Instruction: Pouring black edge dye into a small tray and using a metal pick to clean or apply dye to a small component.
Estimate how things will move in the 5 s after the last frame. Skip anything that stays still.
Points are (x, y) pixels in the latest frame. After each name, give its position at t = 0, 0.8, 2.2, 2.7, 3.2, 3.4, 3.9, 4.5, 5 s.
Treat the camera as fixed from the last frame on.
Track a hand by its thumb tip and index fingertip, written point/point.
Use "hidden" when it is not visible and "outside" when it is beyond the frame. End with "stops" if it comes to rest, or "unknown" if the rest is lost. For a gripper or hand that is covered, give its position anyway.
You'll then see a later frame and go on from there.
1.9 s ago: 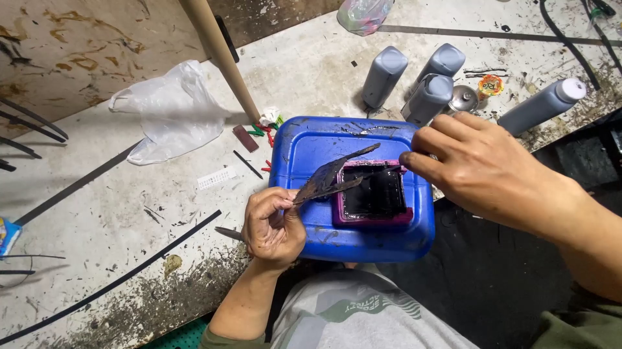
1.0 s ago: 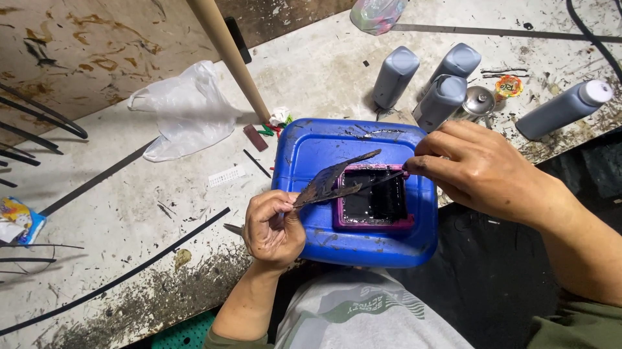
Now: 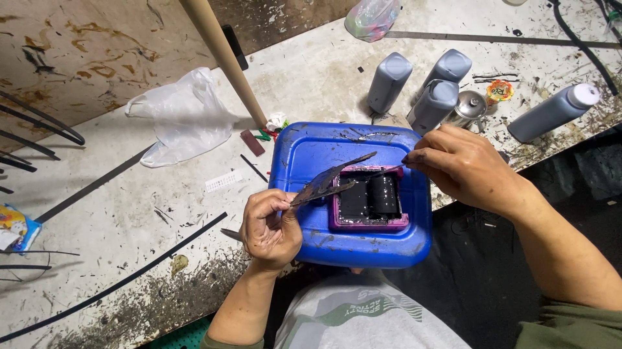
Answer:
dye-stained U-shaped tray cover: (324, 182) (308, 158) (299, 151) (297, 157) stops
thin metal pick: (387, 172) (401, 169) (416, 162) (419, 167) stops
large gray bottle of black dye: (446, 72) (446, 72) (446, 72) (446, 72) (446, 72) (446, 72) (452, 68) (450, 67) (488, 11)
left hand: (291, 205)/(283, 204) (285, 188)/(277, 186) (289, 178)/(291, 175) (283, 196)/(284, 185) (412, 282)/(406, 277) (425, 276)/(412, 272) (400, 281)/(396, 274) (398, 276)/(395, 285) (415, 281)/(413, 273)
right hand: (411, 164)/(410, 160) (415, 176)/(413, 163) (444, 170)/(445, 149) (461, 157)/(462, 144) (476, 112)/(476, 106) (477, 95)/(482, 84) (446, 70)/(467, 49) (444, 67)/(463, 52) (487, 7)/outside

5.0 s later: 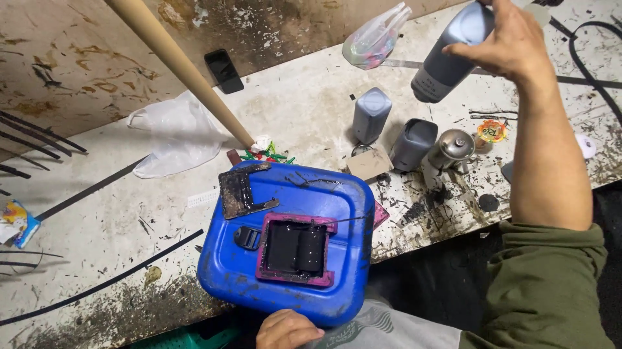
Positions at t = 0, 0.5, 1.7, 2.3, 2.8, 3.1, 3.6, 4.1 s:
large gray bottle of black dye: (453, 53) (446, 60) (333, 225) (350, 206) (344, 193) (322, 214) (329, 203) (304, 230)
white bottle cap: hidden hidden (236, 233) (235, 233) (212, 251) (251, 236) (253, 234) (238, 247)
left hand: (315, 344)/(326, 331) (246, 272)/(244, 243) (219, 249)/(246, 204) (218, 236)/(252, 223) (198, 277)/(223, 220) (228, 223)/(281, 232) (230, 216)/(276, 238) (211, 245)/(250, 228)
right hand: (450, 50)/(478, 3) (507, 7)/outside (328, 239)/(351, 214) (329, 238)/(381, 187) (344, 216)/(335, 206) (325, 225)/(337, 197) (321, 213)/(319, 191) (300, 227)/(314, 190)

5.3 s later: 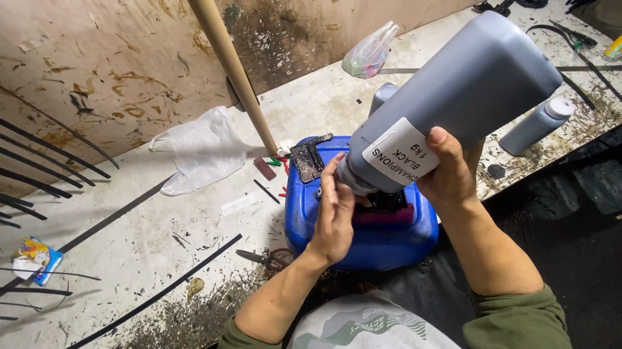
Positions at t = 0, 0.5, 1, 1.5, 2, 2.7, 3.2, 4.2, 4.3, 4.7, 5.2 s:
large gray bottle of black dye: (452, 105) (448, 107) (453, 105) (457, 103) (462, 96) (463, 100) (456, 104) (469, 101) (470, 99) (475, 97) (468, 99)
left hand: (341, 187)/(347, 155) (352, 186)/(346, 159) (343, 181)/(351, 158) (335, 175)/(367, 182) (339, 171)/(349, 166) (362, 169)/(353, 149) (357, 172)/(350, 150) (339, 174)/(354, 151) (338, 176)/(353, 153) (349, 187)/(356, 157) (353, 200)/(356, 163)
right hand: (433, 142)/(424, 132) (432, 139)/(437, 114) (438, 132)/(460, 98) (441, 132)/(428, 131) (453, 116)/(436, 112) (438, 124)/(439, 111) (435, 125)/(438, 104) (451, 121)/(464, 85) (454, 121)/(468, 82) (461, 121)/(479, 78) (452, 122)/(472, 80)

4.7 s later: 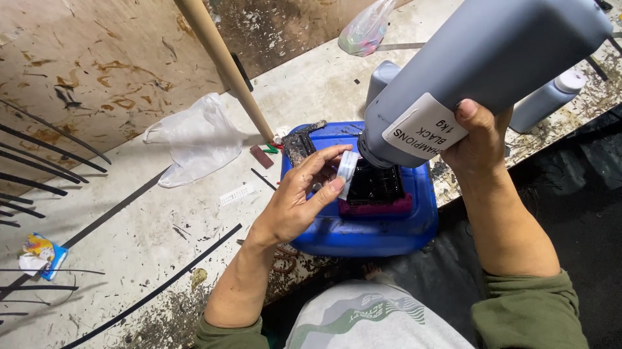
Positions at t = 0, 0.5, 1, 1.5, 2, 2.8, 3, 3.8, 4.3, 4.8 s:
large gray bottle of black dye: (479, 76) (471, 78) (488, 70) (488, 72) (486, 74) (499, 78) (501, 73) (496, 68) stops
white bottle cap: (346, 175) (348, 181) (352, 179) (335, 174) (327, 167) (362, 168) stops
left hand: (341, 181)/(349, 148) (346, 195)/(349, 154) (349, 190)/(353, 151) (323, 179)/(337, 152) (306, 170)/(325, 149) (375, 177)/(365, 147) (386, 173)/(363, 169) (377, 172)/(371, 160) (378, 169)/(364, 163) (373, 168)/(365, 162)
right hand: (463, 104)/(484, 54) (453, 105)/(476, 57) (473, 100)/(476, 59) (474, 103)/(494, 54) (471, 104)/(454, 80) (505, 98)/(484, 75) (517, 95)/(491, 66) (522, 87)/(498, 52) (531, 84)/(505, 50) (533, 83)/(504, 48)

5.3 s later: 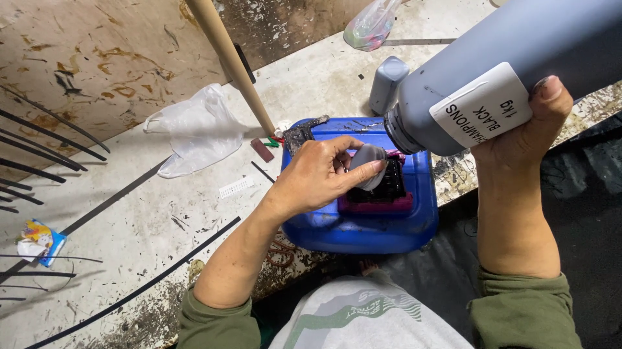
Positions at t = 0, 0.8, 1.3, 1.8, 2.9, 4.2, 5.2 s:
large gray bottle of black dye: (515, 66) (518, 69) (507, 67) (520, 69) (488, 74) (464, 75) (380, 73)
white bottle cap: (367, 166) (349, 172) (339, 185) (348, 183) (315, 200) (304, 201) (304, 201)
left hand: (378, 166)/(371, 158) (343, 184)/(349, 153) (331, 213)/(339, 162) (329, 187)/(353, 178) (320, 216)/(303, 185) (307, 194)/(258, 145) (392, 99)/(366, 50)
right hand: (549, 83)/(524, 43) (543, 87)/(523, 45) (525, 90)/(503, 55) (523, 94)/(505, 58) (513, 94)/(492, 55) (463, 106)/(435, 71) (424, 55)/(371, 50)

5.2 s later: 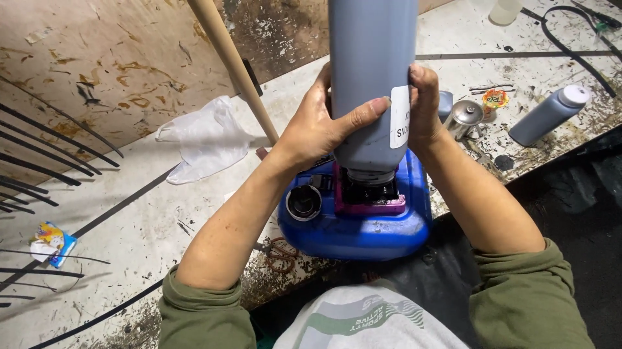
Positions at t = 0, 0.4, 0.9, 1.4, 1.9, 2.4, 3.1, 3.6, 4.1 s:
thin metal pick: hidden hidden hidden (403, 182) (401, 187) (394, 183) (395, 176) (384, 183) (393, 185)
large gray bottle of black dye: (373, 82) (341, 85) (333, 87) (325, 83) (327, 84) (329, 86) (327, 85) (335, 87) (331, 83)
left hand: (380, 103)/(361, 62) (362, 109)/(332, 73) (355, 106)/(325, 77) (352, 97)/(317, 74) (358, 100)/(314, 79) (361, 103)/(314, 78) (356, 103)/(315, 76) (361, 112)/(325, 80) (358, 106)/(322, 72)
right hand: (413, 66)/(366, 62) (395, 138)/(386, 120) (404, 148)/(406, 145) (441, 187)/(441, 181) (420, 203)/(420, 197) (405, 199)/(406, 192) (404, 190)/(407, 184) (393, 192)/(394, 186) (406, 202)/(408, 191)

